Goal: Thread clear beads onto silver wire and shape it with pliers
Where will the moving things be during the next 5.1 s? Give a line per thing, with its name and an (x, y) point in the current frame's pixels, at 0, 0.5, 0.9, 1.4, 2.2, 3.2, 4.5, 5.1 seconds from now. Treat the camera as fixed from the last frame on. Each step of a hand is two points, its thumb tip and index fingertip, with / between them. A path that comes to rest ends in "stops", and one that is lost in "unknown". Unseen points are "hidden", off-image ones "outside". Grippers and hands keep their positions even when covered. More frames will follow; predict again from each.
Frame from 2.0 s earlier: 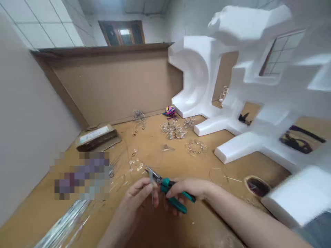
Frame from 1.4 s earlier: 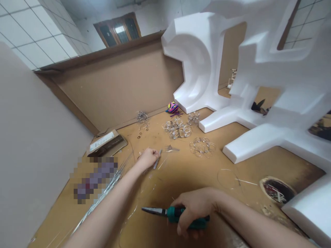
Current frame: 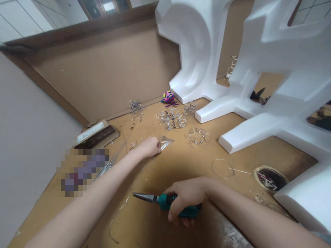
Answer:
teal-handled pliers: (167, 201) (167, 201) (166, 201) (166, 201) (167, 200) (169, 189) stops
bundle of short silver wires: (164, 145) (168, 145) (169, 142) (167, 135) (151, 130) (148, 156) (160, 140) (168, 154)
left hand: (158, 150)/(158, 151) (163, 146)/(164, 148) (164, 142)/(167, 141) (164, 139)/(165, 140) (158, 135)/(155, 125) (163, 158)/(157, 148) (167, 137)/(173, 142) (186, 163)/(185, 184)
right hand: (172, 224)/(168, 217) (172, 224)/(168, 217) (170, 222)/(168, 215) (172, 226)/(166, 215) (171, 221)/(160, 215) (154, 173)/(157, 170) (177, 144)/(174, 135) (166, 159)/(159, 161)

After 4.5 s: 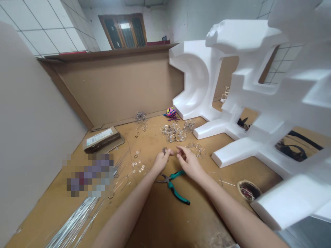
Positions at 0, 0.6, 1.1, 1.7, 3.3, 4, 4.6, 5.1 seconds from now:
bundle of short silver wires: (164, 151) (175, 162) (171, 162) (162, 149) (162, 153) stops
curved thin silver wire: hidden hidden hidden hidden hidden (124, 186) (127, 180) (163, 168)
left hand: (170, 149)/(174, 154) (187, 171)/(185, 187) (170, 171)/(173, 179) (161, 173)/(166, 177) unknown
right hand: (179, 156)/(176, 147) (172, 166)/(165, 168) (169, 162)/(165, 166) (157, 151)/(158, 150) (175, 164)/(176, 169) (175, 164)/(177, 171) (173, 166)/(174, 173) (171, 169)/(166, 166)

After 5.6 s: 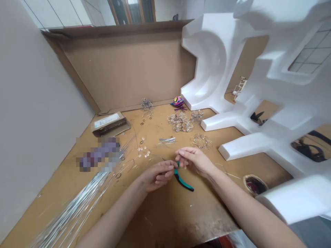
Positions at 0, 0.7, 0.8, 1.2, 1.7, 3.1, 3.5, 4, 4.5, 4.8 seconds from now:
curved thin silver wire: (174, 158) (169, 150) (169, 149) (165, 154) (165, 155) (165, 161) (164, 161) (170, 157) (201, 141) (199, 140)
left hand: (172, 166)/(175, 166) (158, 156)/(160, 153) (156, 155)/(158, 152) (155, 157)/(156, 156) (159, 159)/(161, 158) (160, 160)/(163, 160) (161, 160)/(162, 162) (164, 159)/(166, 160) (196, 141)/(195, 141) (195, 141)/(194, 140)
right hand: (180, 151)/(177, 153) (181, 148)/(177, 149) (181, 149)/(177, 150) (176, 158)/(171, 158) (177, 155)/(172, 156) (172, 163)/(171, 163) (170, 164)/(169, 166) (176, 155)/(177, 157) (209, 142)/(208, 138) (207, 143)/(205, 140)

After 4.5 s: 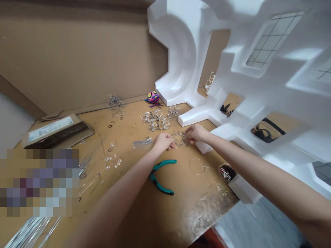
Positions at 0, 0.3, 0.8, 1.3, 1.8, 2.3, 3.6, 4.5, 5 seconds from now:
beaded wire ring with loops: (179, 139) (178, 138) (173, 151) (173, 149) (173, 151) stops
curved thin silver wire: (178, 140) (177, 139) (173, 146) (173, 143) (170, 142) (172, 138) (164, 174) (157, 157) (138, 159)
left hand: (174, 140)/(173, 141) (173, 140)/(172, 139) (169, 152)/(169, 151) (165, 146)/(166, 143) (163, 144)/(164, 141) (164, 143)/(169, 136) (159, 171)/(158, 176) (157, 156)/(155, 162) (140, 165)/(138, 172)
right hand: (186, 139)/(185, 136) (185, 140)/(183, 137) (182, 154)/(178, 148) (181, 144)/(178, 142) (172, 142)/(172, 145) (178, 140)/(176, 140) (174, 175)/(170, 177) (179, 124)/(180, 128) (177, 128)/(177, 128)

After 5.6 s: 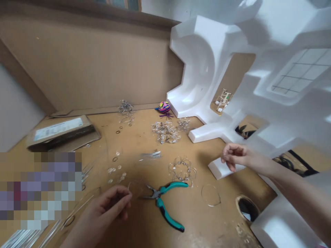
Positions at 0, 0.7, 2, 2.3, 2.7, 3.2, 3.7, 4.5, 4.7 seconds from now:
curved thin silver wire: (137, 185) (135, 236) hidden hidden hidden hidden hidden hidden hidden
short straight silver wire: hidden hidden hidden hidden hidden (154, 154) (146, 156) (145, 164) (144, 164)
left hand: (134, 196)/(132, 200) (127, 231)/(127, 237) (63, 222)/(65, 221) (63, 222)/(63, 222) (66, 221)/(67, 220) (67, 221)/(70, 220) (67, 220)/(71, 218) (73, 211)/(79, 210) (73, 210)/(76, 212)

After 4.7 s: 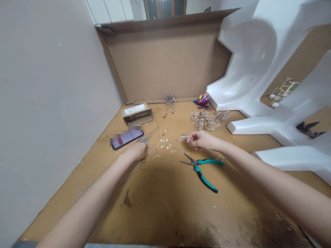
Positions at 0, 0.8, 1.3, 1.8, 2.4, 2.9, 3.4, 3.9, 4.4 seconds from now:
short straight silver wire: (187, 136) (191, 145) (194, 150) (191, 155) (193, 149) (194, 148) (194, 148) (194, 149) (191, 147)
long straight silver wire: hidden (135, 132) (160, 129) hidden hidden hidden hidden (131, 149) (131, 149)
left hand: (144, 154)/(144, 156) (138, 133)/(138, 135) (157, 132)/(156, 135) (131, 169)/(128, 167) (124, 166)/(125, 169) (129, 159)/(131, 160) (130, 161)/(130, 163) (129, 154)/(132, 153) (132, 148)/(132, 145)
right hand: (192, 146)/(189, 143) (191, 145)/(193, 145) (196, 144)/(198, 144) (193, 151)/(194, 149) (194, 153)/(195, 155) (195, 153)/(196, 155) (196, 154)/(196, 155) (196, 154)/(196, 155) (186, 157)/(188, 159)

